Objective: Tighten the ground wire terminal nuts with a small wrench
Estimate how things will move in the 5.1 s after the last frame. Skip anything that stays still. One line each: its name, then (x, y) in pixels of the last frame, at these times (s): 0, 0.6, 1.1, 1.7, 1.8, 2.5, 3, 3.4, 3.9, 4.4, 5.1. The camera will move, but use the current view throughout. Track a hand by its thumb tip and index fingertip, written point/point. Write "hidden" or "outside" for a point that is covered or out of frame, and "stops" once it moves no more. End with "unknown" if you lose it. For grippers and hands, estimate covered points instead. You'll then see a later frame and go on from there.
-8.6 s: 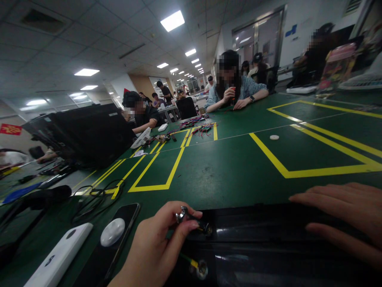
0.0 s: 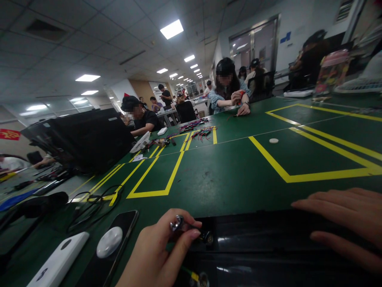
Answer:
small metal wrench: (190, 230) (188, 224) (188, 228) (190, 230) (190, 229) (192, 226) (191, 226) (184, 213) (191, 230) (192, 232) (189, 228)
left hand: (190, 229)/(195, 229) (187, 216)/(188, 216) (188, 225)/(194, 230) (190, 226)/(196, 232) (191, 225)/(196, 231) (192, 225)/(196, 231) (194, 223)/(196, 232) (184, 210)/(188, 206) (190, 229)/(193, 225) (194, 232)/(195, 228) (189, 229)/(195, 227)
right hand: (315, 242)/(292, 206) (314, 238)/(294, 204) (296, 229)/(284, 194) (316, 242)/(291, 205) (315, 241)/(291, 205) (315, 241)/(293, 206) (313, 237)/(293, 202) (313, 237)/(293, 205) (317, 243)/(294, 206) (317, 242)/(295, 206) (315, 241)/(291, 205)

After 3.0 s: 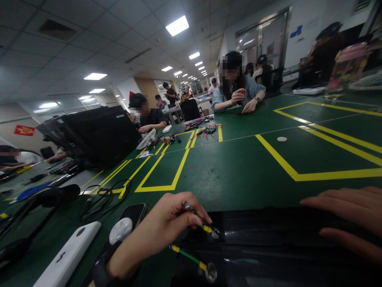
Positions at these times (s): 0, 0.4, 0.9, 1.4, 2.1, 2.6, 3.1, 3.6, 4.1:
small metal wrench: (200, 218) (193, 206) (200, 222) (200, 224) (198, 221) (197, 222) (199, 222) (198, 222) (200, 217)
left hand: (203, 216)/(205, 224) (193, 203)/(198, 199) (198, 221)/(201, 218) (202, 224)/(204, 221) (198, 221)/(204, 219) (196, 225)/(196, 221) (198, 224)/(200, 224) (197, 221)/(202, 218) (200, 215)/(202, 219)
right hand: (323, 235)/(302, 201) (324, 236)/(302, 203) (327, 241)/(304, 204) (327, 240)/(304, 204) (325, 239)/(301, 203) (317, 242)/(301, 197) (331, 243)/(306, 207) (323, 240)/(300, 203) (325, 242)/(302, 205)

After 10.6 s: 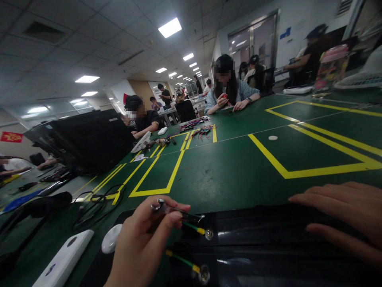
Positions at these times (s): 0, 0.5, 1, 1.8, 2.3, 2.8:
small metal wrench: (178, 213) (192, 228) (193, 229) (191, 226) (191, 224) (189, 219)
left hand: (176, 210)/(176, 208) (193, 229)/(193, 223) (192, 228)/(196, 225) (196, 222)/(197, 228) (194, 222)/(195, 224) (189, 218)/(193, 220)

